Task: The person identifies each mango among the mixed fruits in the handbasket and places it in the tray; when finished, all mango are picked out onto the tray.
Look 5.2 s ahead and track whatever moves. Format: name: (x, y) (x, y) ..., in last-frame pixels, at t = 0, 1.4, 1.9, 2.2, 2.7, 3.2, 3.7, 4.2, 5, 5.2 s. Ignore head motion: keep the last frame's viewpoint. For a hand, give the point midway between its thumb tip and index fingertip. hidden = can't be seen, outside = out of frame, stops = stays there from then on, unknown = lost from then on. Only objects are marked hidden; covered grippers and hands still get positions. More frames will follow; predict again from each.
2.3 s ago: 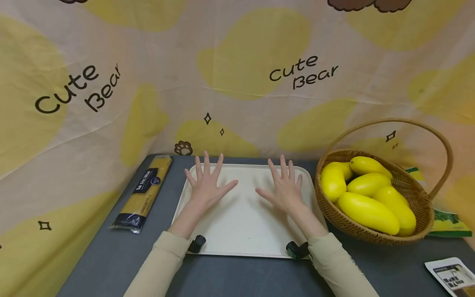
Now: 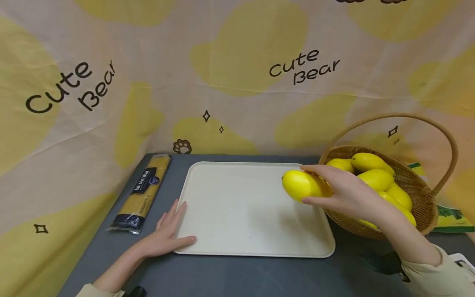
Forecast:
yellow mango: (306, 186) (213, 186) (208, 184) stops
right hand: (299, 184) (208, 186) (200, 186) (199, 182) (199, 180) (198, 181) (199, 181) (200, 179) (260, 182) (291, 190)

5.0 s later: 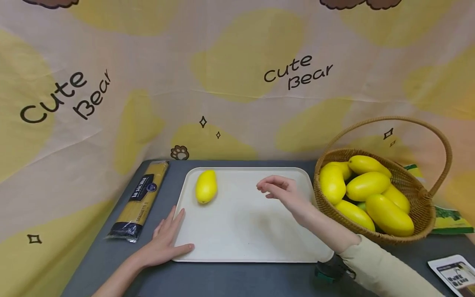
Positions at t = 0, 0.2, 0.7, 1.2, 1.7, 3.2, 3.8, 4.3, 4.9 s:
yellow mango: (389, 215) (389, 215) (389, 215) (389, 214) (386, 209) (260, 192) (242, 188) (237, 186) (235, 187)
right hand: (256, 186) (287, 194) (358, 192) (367, 200) (372, 194) (265, 172) (246, 172) (241, 170) (239, 170)

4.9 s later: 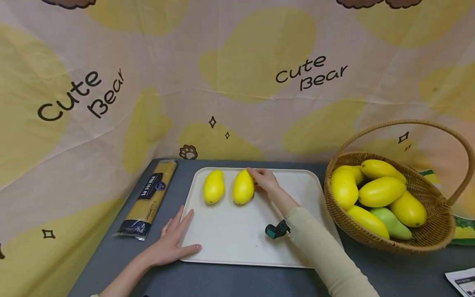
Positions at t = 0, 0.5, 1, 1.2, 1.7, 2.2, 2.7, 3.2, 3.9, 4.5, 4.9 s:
right hand: (248, 171) (246, 171) (248, 171) (250, 171) (262, 168) (283, 174) (325, 177) (344, 173) (338, 178) stops

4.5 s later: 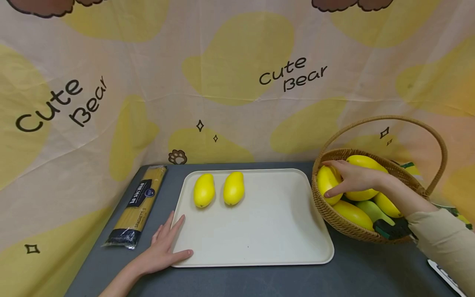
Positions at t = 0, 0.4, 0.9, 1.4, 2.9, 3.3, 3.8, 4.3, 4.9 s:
yellow mango: (330, 184) (331, 181) (334, 175) (338, 177) (268, 195) (264, 191) stops
right hand: (321, 178) (322, 176) (328, 168) (339, 168) (268, 187) (264, 185) (263, 182) stops

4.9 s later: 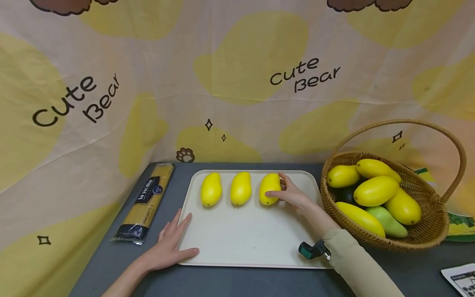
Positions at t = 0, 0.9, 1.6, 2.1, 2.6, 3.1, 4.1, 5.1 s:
yellow mango: (376, 191) (376, 191) (376, 191) (376, 191) (377, 191) (370, 192) (364, 192) (323, 194)
right hand: (270, 182) (272, 183) (276, 189) (328, 187) (379, 180) (366, 186) (355, 187) (316, 190)

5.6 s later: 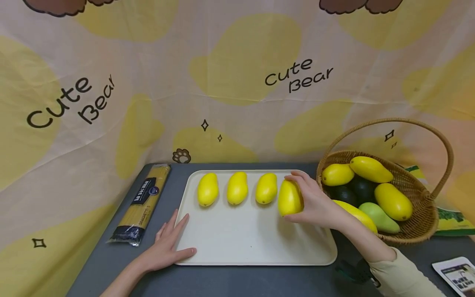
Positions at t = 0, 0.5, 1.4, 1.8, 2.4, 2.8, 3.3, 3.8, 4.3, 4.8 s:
yellow mango: (291, 199) (287, 200) (289, 192) (291, 189) stops
right hand: (282, 199) (282, 197) (284, 191) (287, 189) (288, 189) (285, 195) (312, 187) (348, 160) (358, 161) (358, 163)

